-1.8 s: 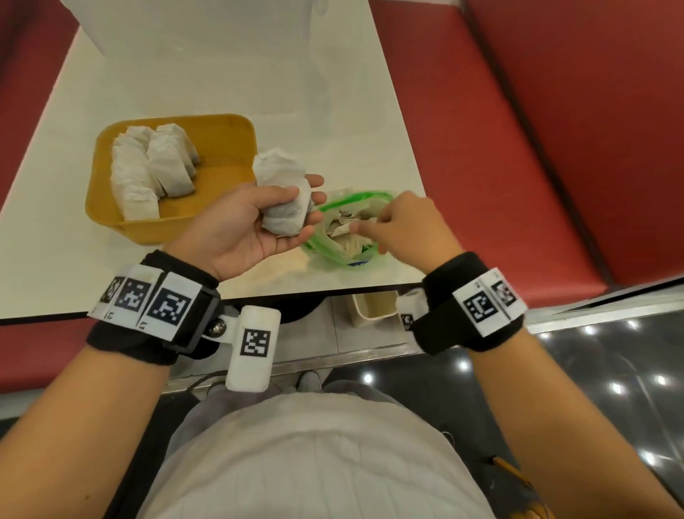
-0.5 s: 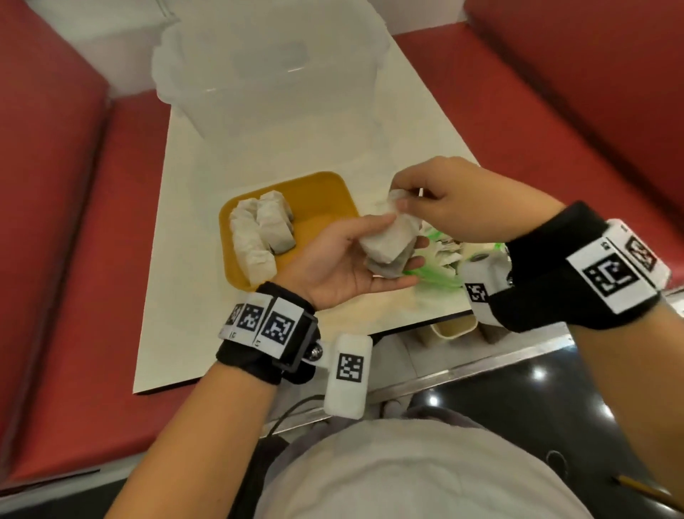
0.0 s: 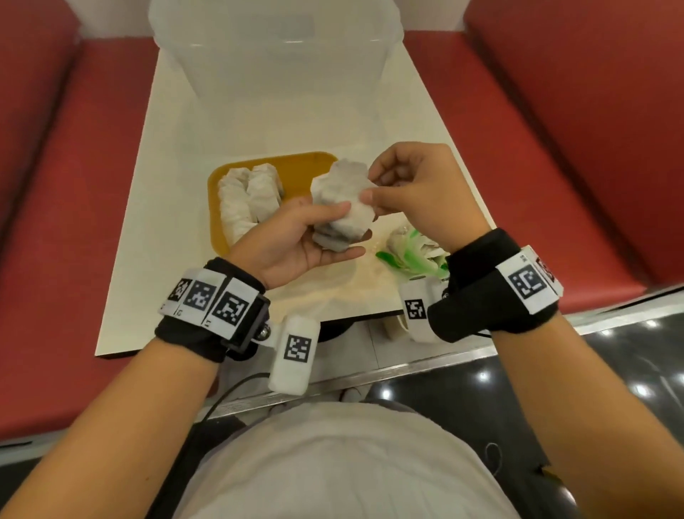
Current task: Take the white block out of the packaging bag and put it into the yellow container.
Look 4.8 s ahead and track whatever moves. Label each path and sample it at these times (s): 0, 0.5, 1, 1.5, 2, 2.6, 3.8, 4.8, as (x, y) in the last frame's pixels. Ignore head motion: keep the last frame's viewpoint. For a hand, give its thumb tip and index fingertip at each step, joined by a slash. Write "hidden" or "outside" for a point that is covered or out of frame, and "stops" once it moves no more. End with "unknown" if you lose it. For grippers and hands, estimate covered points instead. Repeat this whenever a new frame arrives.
bunch of white sachets: (340, 205) (313, 208) (299, 208) (292, 209) (256, 220) (134, 264) (174, 246) (219, 220)
white sachet block: (351, 190) (381, 168) (331, 216) (324, 214) (295, 184) (273, 221) (266, 221) hidden
left hand: (351, 205)/(368, 200) (326, 205)/(334, 202) (321, 202)/(331, 203) (303, 200)/(312, 203) (272, 204)/(285, 201) (154, 245)/(165, 238) (175, 246)/(199, 238) (238, 213)/(250, 205)
right hand: (363, 196)/(372, 182) (405, 150)/(397, 145) (339, 190)/(342, 188) (331, 183)/(326, 183) (298, 149)/(282, 145) (269, 204)/(268, 203) (276, 193)/(272, 191) (251, 211)/(254, 205)

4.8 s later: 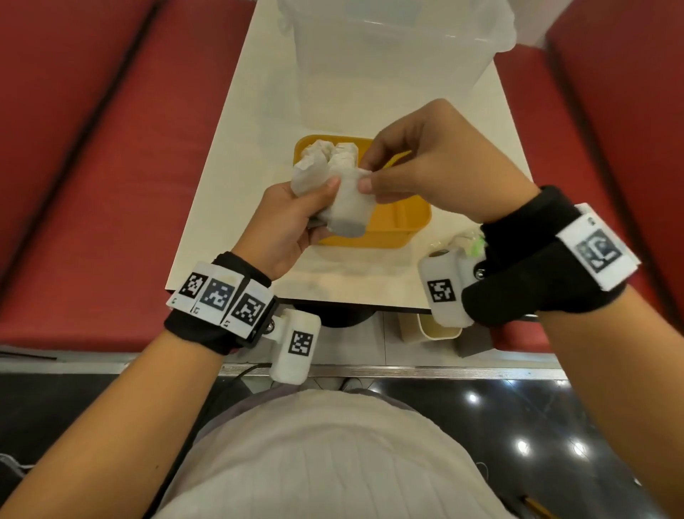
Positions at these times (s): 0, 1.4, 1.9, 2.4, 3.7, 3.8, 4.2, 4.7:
bunch of white sachets: (313, 187) (243, 169) (250, 174) (256, 180) (266, 190) stops
white sachet block: (349, 202) (348, 210) (345, 211) (349, 218) (347, 211) stops
left hand: (334, 184)/(344, 179) (263, 158)/(276, 163) (269, 167)/(278, 173) (275, 173)/(286, 178) (285, 184)/(295, 189) stops
right hand: (361, 184)/(363, 179) (347, 203)/(340, 189) (351, 200)/(346, 191) (347, 214)/(332, 204) (334, 190)/(344, 181) (323, 190)/(335, 181) (314, 197)/(314, 191) (321, 176)/(330, 174)

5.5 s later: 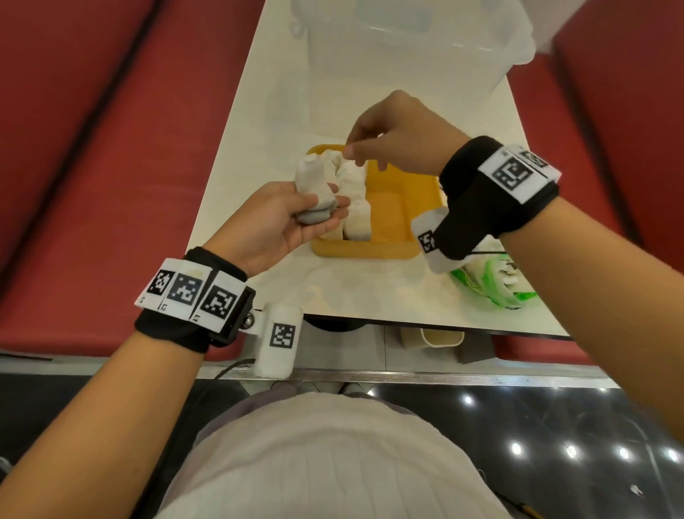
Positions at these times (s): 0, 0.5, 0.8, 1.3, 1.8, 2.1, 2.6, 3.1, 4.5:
bunch of white sachets: (313, 190) (350, 202) (344, 189) (335, 181) (304, 197) (306, 198) (307, 201) (323, 193) (355, 229)
white sachet block: hidden (380, 184) (383, 212) (374, 183) (370, 225) (358, 222) (357, 221) (357, 221) hidden
left hand: (316, 197)/(338, 194) (351, 196)/(371, 201) (355, 197)/(363, 190) (348, 182)/(358, 176) (303, 191)/(314, 188) (299, 191)/(313, 190) (301, 193)/(318, 195) (322, 184)/(335, 191) (289, 196)/(290, 181)
right hand: (346, 149)/(353, 154) (388, 172)/(386, 166) (390, 199)/(395, 193) (374, 170)/(378, 168) (366, 219)/(368, 214) (358, 214)/(362, 210) (365, 208)/(369, 210) (325, 169)/(329, 161) (450, 141)/(451, 142)

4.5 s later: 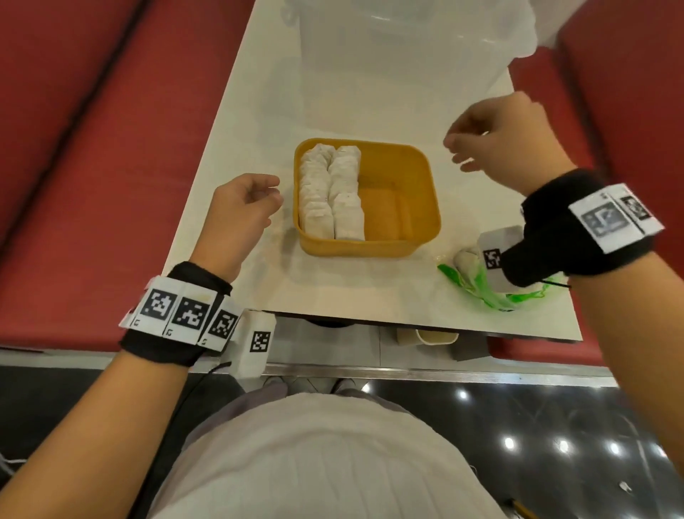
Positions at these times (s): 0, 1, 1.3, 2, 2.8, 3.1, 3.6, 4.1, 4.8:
clear and green packaging bag: (483, 280) (546, 298) (528, 285) (507, 278) (503, 273) (484, 260) stops
bunch of white and grey sachets: hidden hidden hidden hidden (535, 261) (555, 253) (485, 234) (488, 255) (504, 240)
white sachet block: hidden hidden hidden hidden hidden hidden hidden (521, 261) (516, 226)
left hand: (277, 192)/(279, 176) (517, 275)/(526, 257) (483, 285)/(499, 250) (486, 290)/(510, 247) (500, 284)/(508, 237) (588, 267)/(577, 216) (507, 220)/(519, 235) (508, 243)/(515, 252) (500, 183)/(533, 211)
right hand: (445, 137)/(447, 138) (536, 282)/(518, 274) (516, 304)/(499, 296) (514, 269)/(504, 270) (553, 247)/(549, 248) (572, 238)/(558, 233) (491, 280)/(480, 261) (525, 249)/(524, 253) (525, 226)/(511, 223)

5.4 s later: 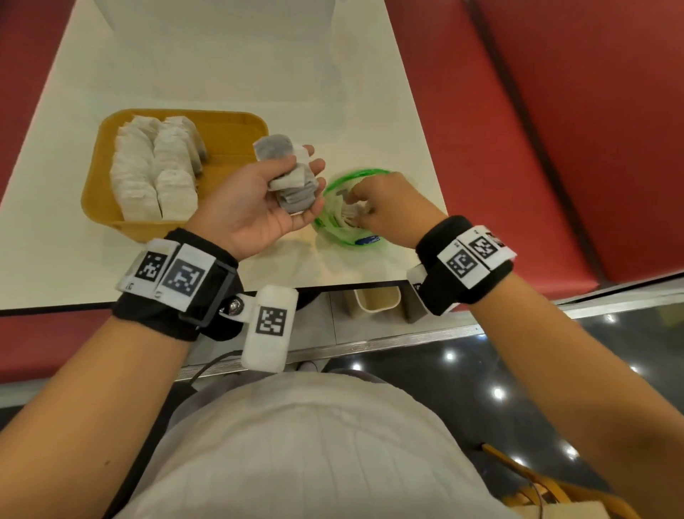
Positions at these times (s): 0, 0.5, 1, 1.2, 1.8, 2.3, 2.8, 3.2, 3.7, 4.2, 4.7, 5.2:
bunch of white and grey sachets: (289, 174) (267, 192) (266, 184) (267, 182) (182, 172) (132, 157) (100, 151) (10, 151) outside outside (70, 146) (113, 159)
white sachet block: (291, 177) (269, 194) (270, 182) (272, 180) hidden hidden hidden hidden hidden hidden hidden hidden
white sachet block: hidden hidden (362, 140) (308, 114) (195, 140) (214, 85) (152, 146) (217, 144) (210, 153) (208, 149) (195, 146) (179, 144)
left hand: (297, 157)/(312, 148) (275, 175)/(295, 164) (268, 163)/(297, 166) (275, 167)/(300, 168) (199, 159)/(226, 166) (143, 149)/(177, 157) (134, 148)/(128, 130) (39, 131)/(49, 126) (13, 144)/(18, 139) (15, 139)/(31, 141) (48, 88)/(111, 127) (121, 152)/(146, 141)
right hand: (357, 213)/(347, 201) (362, 196)/(370, 212) (376, 133)/(373, 123) (320, 112)/(312, 72) (194, 137)/(195, 124) (216, 61)/(203, 58) (141, 113)/(138, 105) (206, 112)/(207, 115) (205, 126)/(202, 125) (206, 145)/(215, 148) (71, 140)/(99, 134) (119, 136)/(125, 127)

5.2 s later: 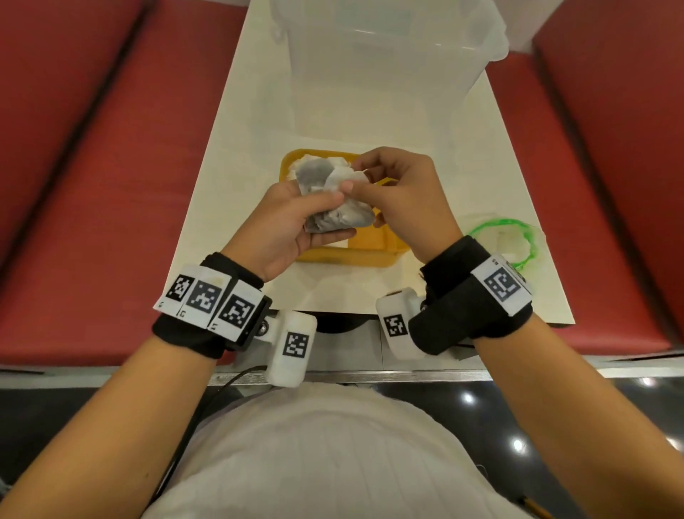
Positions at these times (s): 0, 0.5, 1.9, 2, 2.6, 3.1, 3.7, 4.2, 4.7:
bunch of white and grey sachets: (329, 197) (322, 195) (231, 196) (230, 197) (227, 201) (226, 203) (251, 203) (281, 197) (300, 192)
white sachet block: (351, 188) (399, 183) (361, 195) stops
left hand: (342, 193)/(353, 185) (335, 190)/(339, 181) (249, 181)/(256, 177) (249, 182)/(256, 178) (245, 186)/(252, 182) (244, 189)/(251, 186) (256, 192)/(276, 188) (279, 188)/(302, 186) (307, 188)/(318, 181)
right hand: (344, 181)/(349, 174) (409, 163)/(397, 164) (357, 178)/(360, 164) (355, 186)/(361, 166) (360, 191)/(362, 193) (379, 180)/(381, 177) (365, 180)/(371, 178) (356, 188)/(347, 191) (323, 158)/(328, 164)

